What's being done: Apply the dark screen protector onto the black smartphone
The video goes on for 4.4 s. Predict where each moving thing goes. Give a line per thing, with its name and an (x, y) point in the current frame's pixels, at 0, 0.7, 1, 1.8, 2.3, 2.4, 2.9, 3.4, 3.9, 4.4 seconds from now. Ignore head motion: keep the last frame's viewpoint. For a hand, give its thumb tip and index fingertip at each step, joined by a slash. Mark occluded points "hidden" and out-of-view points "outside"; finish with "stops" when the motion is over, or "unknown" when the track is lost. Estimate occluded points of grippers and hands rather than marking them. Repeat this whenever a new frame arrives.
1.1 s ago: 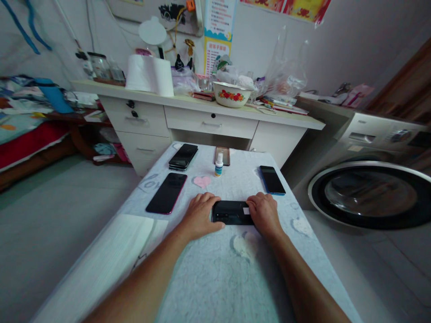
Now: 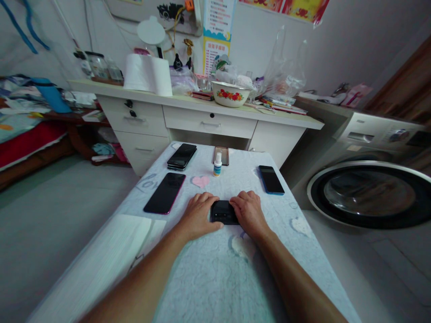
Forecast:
right hand: (232, 202)/(230, 205) (242, 201)/(239, 202) stops

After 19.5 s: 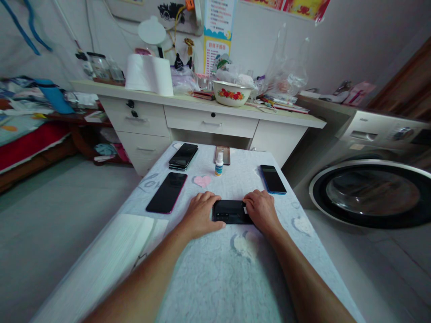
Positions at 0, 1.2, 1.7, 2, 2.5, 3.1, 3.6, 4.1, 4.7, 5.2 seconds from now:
right hand: (246, 199)/(244, 202) (244, 200)/(241, 202) (248, 198)/(246, 200) (248, 198)/(245, 201) (239, 202)/(236, 204) (245, 200)/(242, 202) (252, 198)/(249, 202) (244, 198)/(242, 200) (236, 199)/(233, 201) (231, 208)/(227, 208)

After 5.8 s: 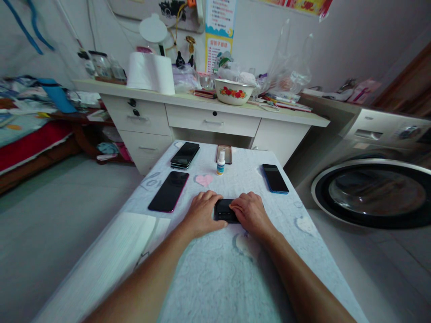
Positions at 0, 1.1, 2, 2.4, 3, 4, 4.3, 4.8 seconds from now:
right hand: (234, 207)/(230, 208) (240, 205)/(237, 206) (240, 213)/(234, 214) (245, 205)/(243, 207) (247, 202)/(243, 204) (241, 202)/(238, 203) (243, 200)/(239, 201) (237, 202)/(233, 202)

